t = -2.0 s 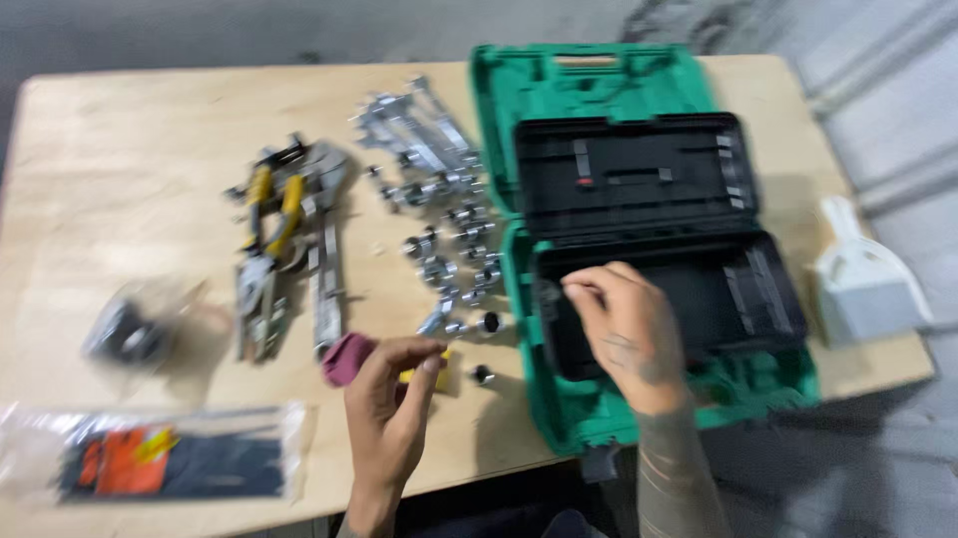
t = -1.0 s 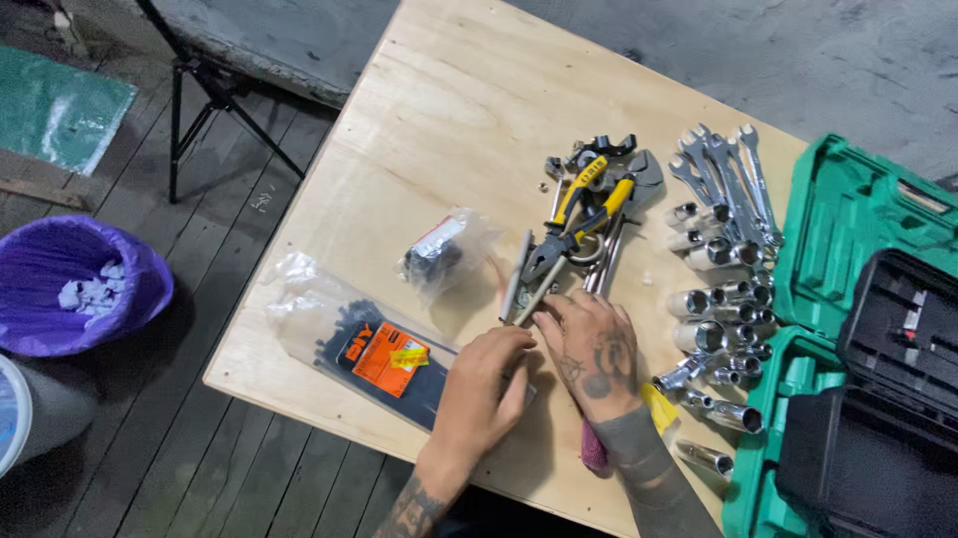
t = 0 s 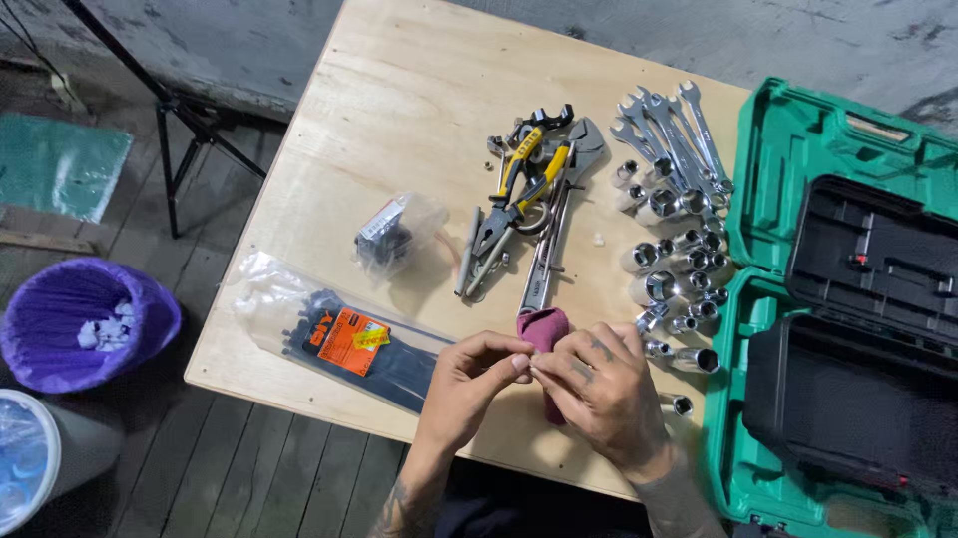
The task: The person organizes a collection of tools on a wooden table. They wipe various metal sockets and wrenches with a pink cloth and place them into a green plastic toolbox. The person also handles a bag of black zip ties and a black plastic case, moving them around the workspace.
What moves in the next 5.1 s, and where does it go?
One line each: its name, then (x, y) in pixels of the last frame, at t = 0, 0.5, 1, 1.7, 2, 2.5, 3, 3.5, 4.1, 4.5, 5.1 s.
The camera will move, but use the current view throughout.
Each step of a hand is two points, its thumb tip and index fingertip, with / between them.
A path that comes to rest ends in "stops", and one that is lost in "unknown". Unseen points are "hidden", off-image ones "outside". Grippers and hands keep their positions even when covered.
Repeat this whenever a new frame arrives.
pink cloth: (545, 335) (548, 361) (602, 412) (643, 401) (685, 421) (694, 445) (689, 455) (691, 457) (687, 449) (689, 437) (708, 434)
small dark metal washer: (531, 357) (498, 342) (539, 361) (602, 392) (624, 399) (648, 408) hidden hidden (650, 404) stops
left hand: (519, 362)/(527, 350) (491, 348)/(490, 331) (575, 390)/(573, 368) (593, 396)/(570, 390) (612, 402)/(588, 393) (631, 413)/(608, 400) (640, 421)/(615, 409) (639, 423)/(629, 408) (636, 415)/(639, 396) (636, 417)/(646, 406) (639, 420)/(639, 382)
right hand: (534, 375)/(533, 358) (564, 366)/(553, 336) (594, 423)/(606, 388) (636, 394)/(640, 377) (679, 405)/(677, 386) (691, 435)/(688, 408) (680, 447)/(680, 428) (683, 441)/(684, 419) (689, 425)/(677, 414) (675, 418)/(677, 403) (698, 423)/(693, 404)

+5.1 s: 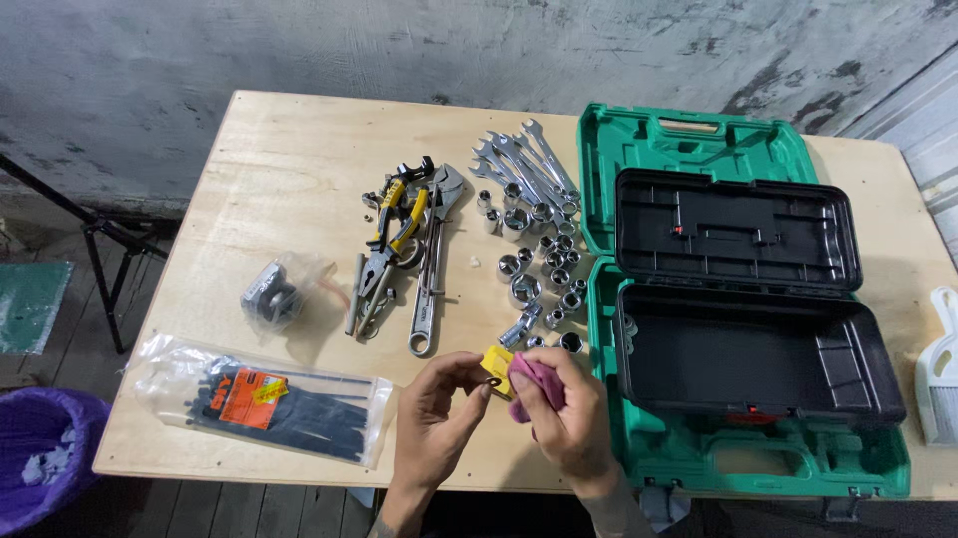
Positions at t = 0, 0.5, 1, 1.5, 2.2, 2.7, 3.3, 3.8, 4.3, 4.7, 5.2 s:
pink cloth: (537, 386) (522, 392) (510, 418) (541, 376) (511, 388) (531, 380) (520, 399) (510, 376) (460, 421) stops
small dark metal washer: (494, 381) (491, 380) (491, 376) (492, 372) (481, 370) (495, 381) (467, 374) (443, 368) (480, 370) (638, 393) (674, 329)
left hand: (490, 392)/(482, 358) (486, 389)/(472, 365) (479, 389)/(489, 371) (473, 375)/(477, 359) (470, 379)/(464, 365) (481, 384)/(475, 364) (493, 386)/(480, 335) (431, 378)/(436, 358) (472, 381)/(476, 367) (625, 401)/(648, 396) (638, 340)/(668, 320)
right hand: (519, 376)/(520, 362) (500, 384)/(506, 372) (495, 417)/(497, 388) (528, 372)/(531, 351) (505, 385)/(504, 365) (513, 364)/(520, 349) (505, 392)/(496, 370) (485, 368)/(487, 344) (487, 389)/(489, 369) (651, 395)/(635, 393) (679, 343)/(669, 326)

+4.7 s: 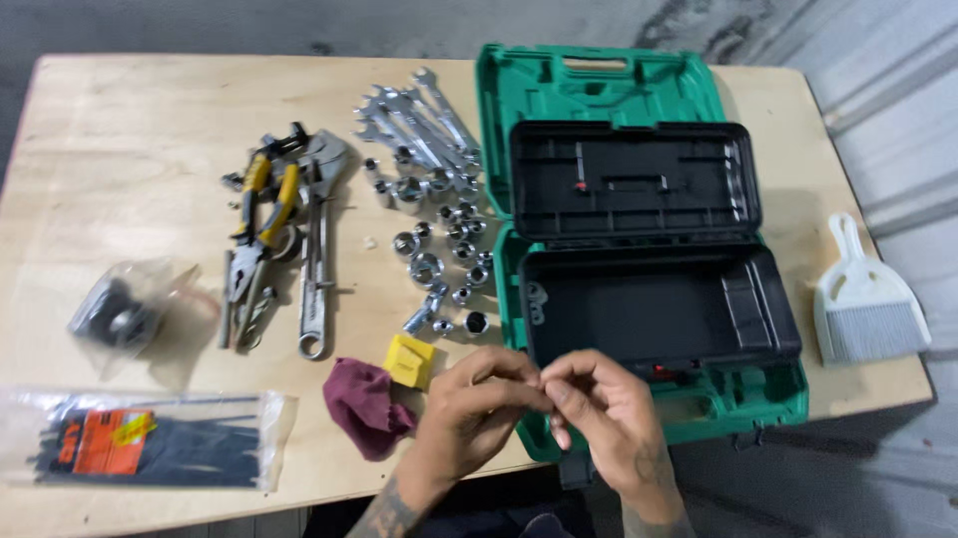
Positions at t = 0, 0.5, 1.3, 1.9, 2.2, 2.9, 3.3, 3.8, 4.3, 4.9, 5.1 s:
pink cloth: (367, 405) (367, 405) (367, 405) (367, 405) (367, 405) (367, 405) (367, 405) (367, 405) (367, 405) (345, 418) (382, 414)
small dark metal washer: (540, 386) (576, 309) hidden hidden hidden hidden hidden hidden hidden hidden hidden
silver metal washer: hidden hidden hidden hidden (237, 361) (255, 377) (290, 402) (288, 407) (277, 430) (284, 413) (313, 411)
left hand: (527, 397)/(545, 394) (539, 326)/(566, 303) (206, 365)/(203, 339) (167, 406)/(157, 380) (167, 401)/(158, 379) (205, 432)/(203, 407) (217, 453)/(216, 424) (233, 452)/(231, 423) (287, 432)/(299, 414) (270, 421)/(285, 399) (303, 424)/(315, 398)
right hand: (555, 384)/(541, 381) (583, 322)/(574, 304) (420, 338)/(410, 324) (228, 371)/(212, 344) (237, 368)/(242, 353) (259, 384)/(257, 363) (275, 391)/(293, 362) (291, 405)/(294, 389) (277, 447)/(252, 441) (337, 450)/(301, 417) (347, 450)/(334, 401)

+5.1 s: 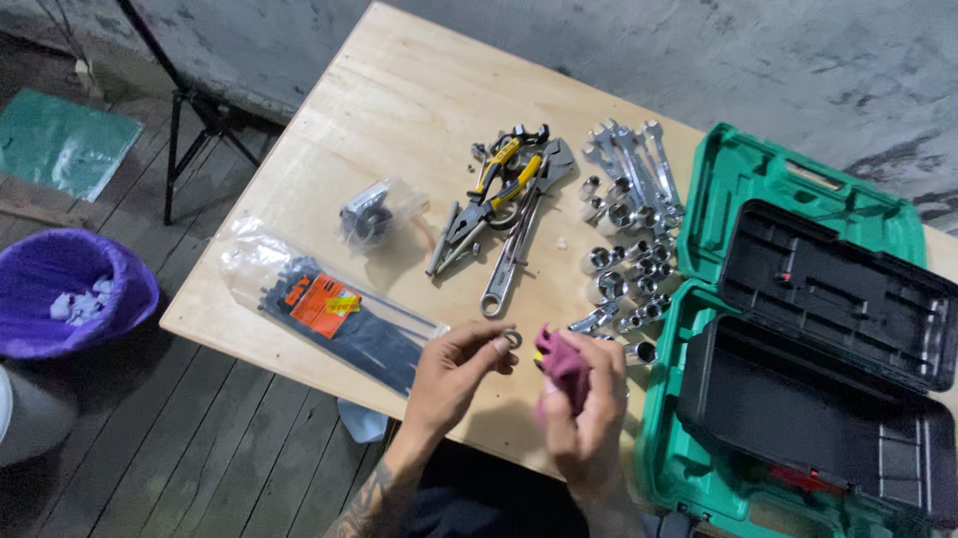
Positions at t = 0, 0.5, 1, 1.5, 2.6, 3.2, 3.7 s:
pink cloth: (563, 369) (627, 346) (705, 353) (760, 305) (761, 285) (740, 300) (730, 301)
silver metal washer: (510, 339) (583, 349) (661, 302) (745, 251) (737, 250) (723, 257) (717, 252)
left hand: (502, 345)/(513, 330) (578, 351)/(590, 337) (690, 317)/(704, 305) (729, 257)/(740, 245) (716, 255)/(724, 247) (706, 261)/(715, 251) (695, 259)/(709, 244)
right hand: (557, 380)/(564, 336) (641, 356)/(648, 316) (728, 356)/(756, 316) (788, 292)/(819, 258) (777, 257)/(801, 235) (762, 270)/(767, 246) (755, 280)/(753, 253)

